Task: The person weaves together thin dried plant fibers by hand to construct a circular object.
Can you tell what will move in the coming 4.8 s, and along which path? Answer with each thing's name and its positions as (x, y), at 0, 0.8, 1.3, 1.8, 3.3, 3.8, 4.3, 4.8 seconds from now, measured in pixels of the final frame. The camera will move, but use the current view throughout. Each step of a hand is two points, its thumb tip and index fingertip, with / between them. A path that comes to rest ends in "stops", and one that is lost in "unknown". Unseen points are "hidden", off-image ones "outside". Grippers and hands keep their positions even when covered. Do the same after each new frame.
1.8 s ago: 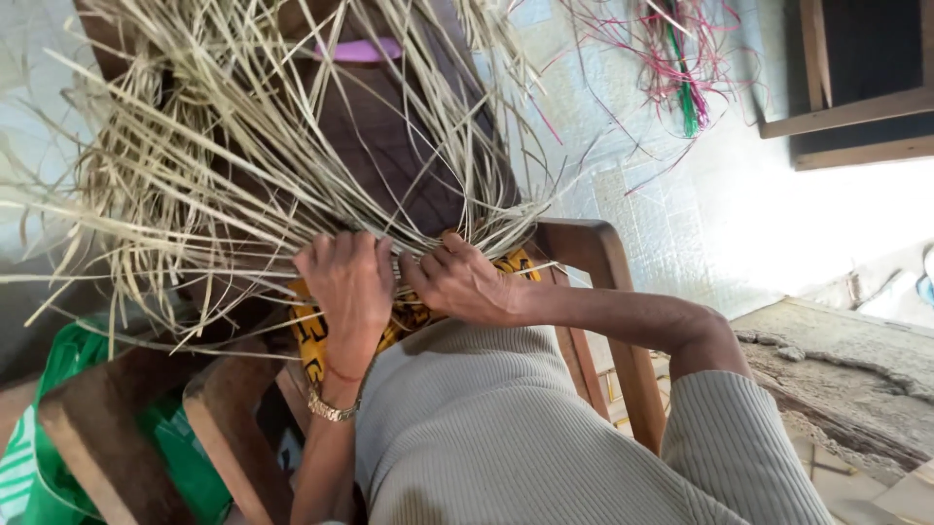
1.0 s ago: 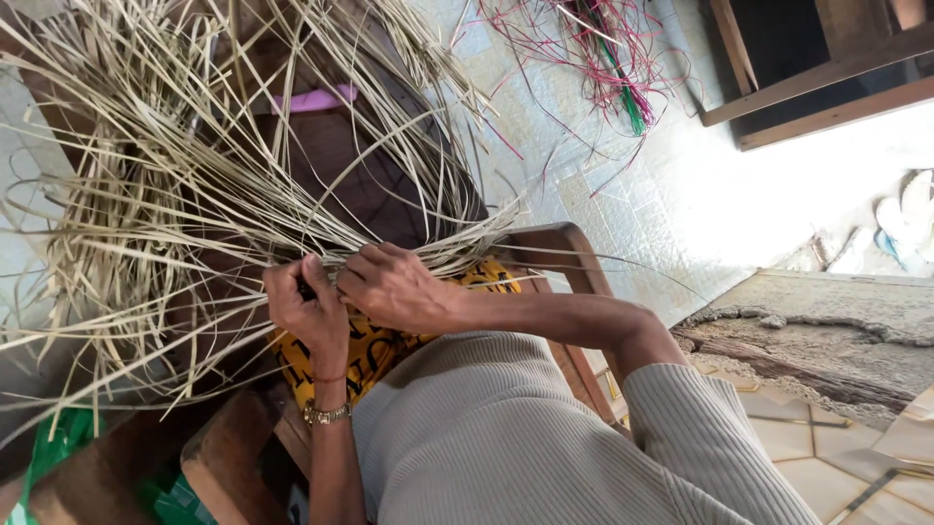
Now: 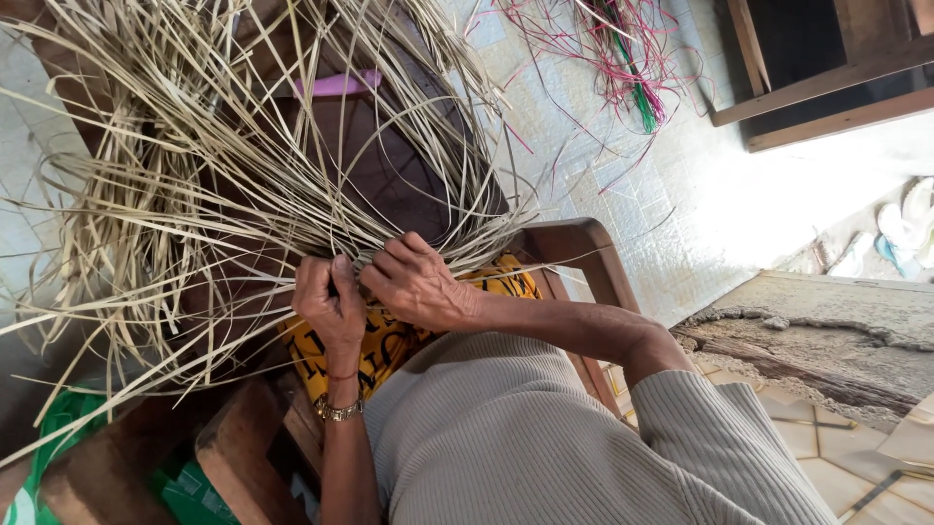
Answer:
partly woven piece of pale dried fibers: (347, 238) (357, 237) (359, 242) (358, 245) (360, 266) (365, 283) (360, 283) (336, 291)
left hand: (328, 255)/(345, 285) (339, 251)/(343, 290) (340, 252)/(344, 292) (342, 252)/(345, 291) (344, 276)/(338, 297) (334, 281)/(332, 311) (334, 287)/(297, 275) (402, 292)/(411, 278)
right hand: (366, 280)/(377, 279) (371, 288)/(384, 287) (374, 295)/(385, 294) (377, 295)/(387, 298) (388, 302)/(401, 306) (471, 246)/(469, 243) (448, 228)/(447, 233) (419, 296)/(410, 288)

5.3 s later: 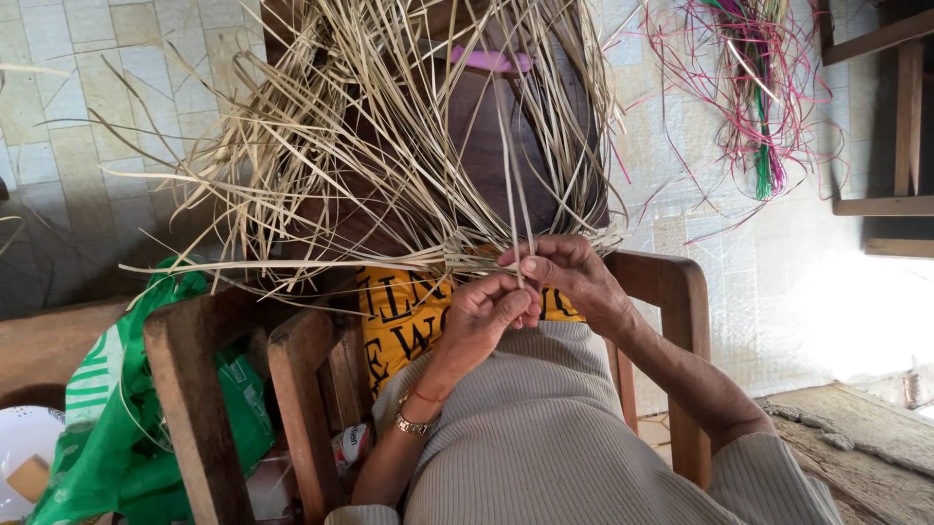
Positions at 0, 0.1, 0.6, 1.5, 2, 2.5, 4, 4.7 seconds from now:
partly woven piece of pale dried fibers: (458, 244) (458, 244) (458, 244) (458, 244) (458, 244) (458, 244) (422, 231) (409, 225)
single folded pale fiber strip: (517, 204) (528, 204) (556, 210) (616, 218) (599, 211) (496, 189) hidden hidden
left hand: (528, 294)/(534, 298) (534, 300)/(538, 306) (536, 309)/(539, 312) (509, 342)/(504, 354) (505, 349)/(504, 358) (485, 302)/(484, 295) (411, 238)/(408, 249) (415, 247)/(407, 267)
right hand: (519, 262)/(500, 259) (515, 265)/(505, 261) (534, 258)/(533, 260) (690, 78)/(674, 102) (649, 84)/(648, 114) (570, 175)/(583, 144) (437, 229)/(436, 225) (435, 237)/(430, 234)

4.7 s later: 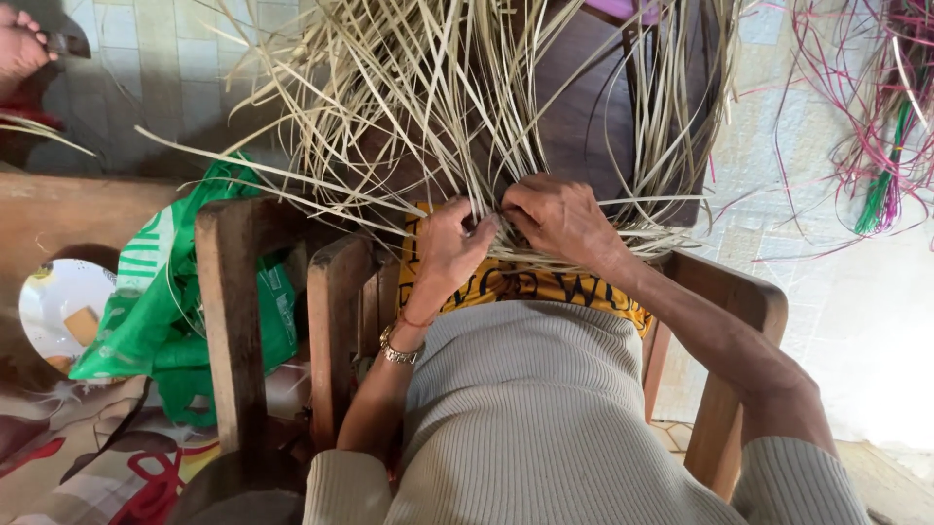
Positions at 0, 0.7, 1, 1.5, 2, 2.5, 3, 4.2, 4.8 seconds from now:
partly woven piece of pale dried fibers: (492, 193) (501, 164) (503, 177) (504, 178) (512, 182) (507, 168) (508, 132) (522, 153) (528, 155)
left hand: (488, 215)/(474, 234) (507, 188)/(499, 197) (492, 191)/(492, 205) (496, 190)/(492, 206) (500, 201)/(500, 203) (499, 194)/(497, 190) (510, 149)/(511, 154) (528, 191)/(526, 183) (531, 189)/(531, 188)
right hand: (512, 210)/(509, 206) (517, 192)/(512, 190) (514, 207)/(508, 208) (510, 216)/(513, 223) (517, 213)/(523, 213) (503, 211)/(505, 205) (512, 179)/(515, 177) (525, 197)/(521, 214) (527, 206)/(524, 218)

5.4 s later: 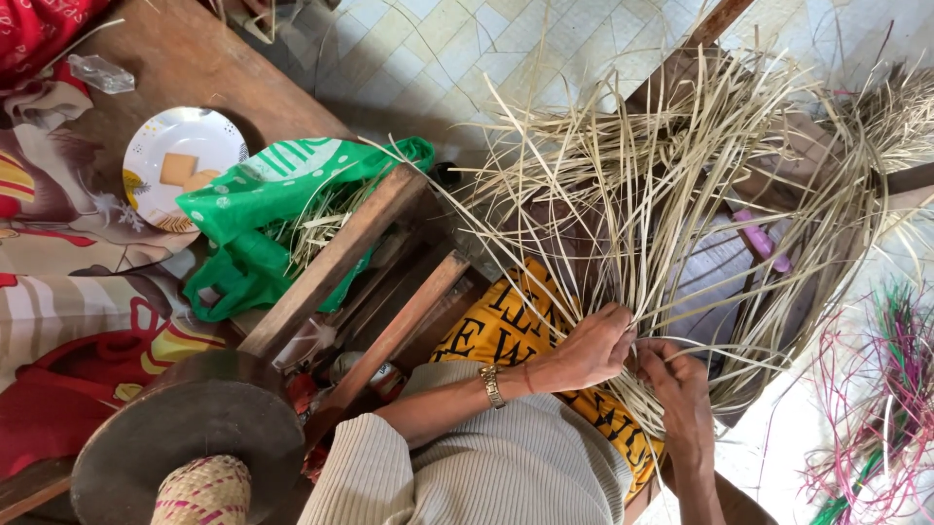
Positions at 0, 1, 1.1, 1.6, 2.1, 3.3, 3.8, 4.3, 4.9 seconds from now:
partly woven piece of pale dried fibers: (642, 316) (660, 323) (668, 329) (638, 328) (656, 319) (661, 291) (672, 295) (656, 321) (664, 313)
left hand: (623, 343)/(626, 341) (646, 340)/(639, 336) (648, 341)/(640, 339) (627, 339)/(612, 345) (649, 330)/(633, 348) (655, 309)/(653, 310) (674, 303)/(650, 304) (638, 167)/(626, 176) (667, 313)/(645, 313)
right hand: (645, 355)/(629, 360) (686, 357)/(672, 343) (703, 363)/(683, 342) (646, 355)/(652, 344) (658, 355)/(653, 356) (667, 343)/(682, 325) (654, 344)/(657, 325) (659, 353)/(662, 324) (658, 339)/(667, 316)

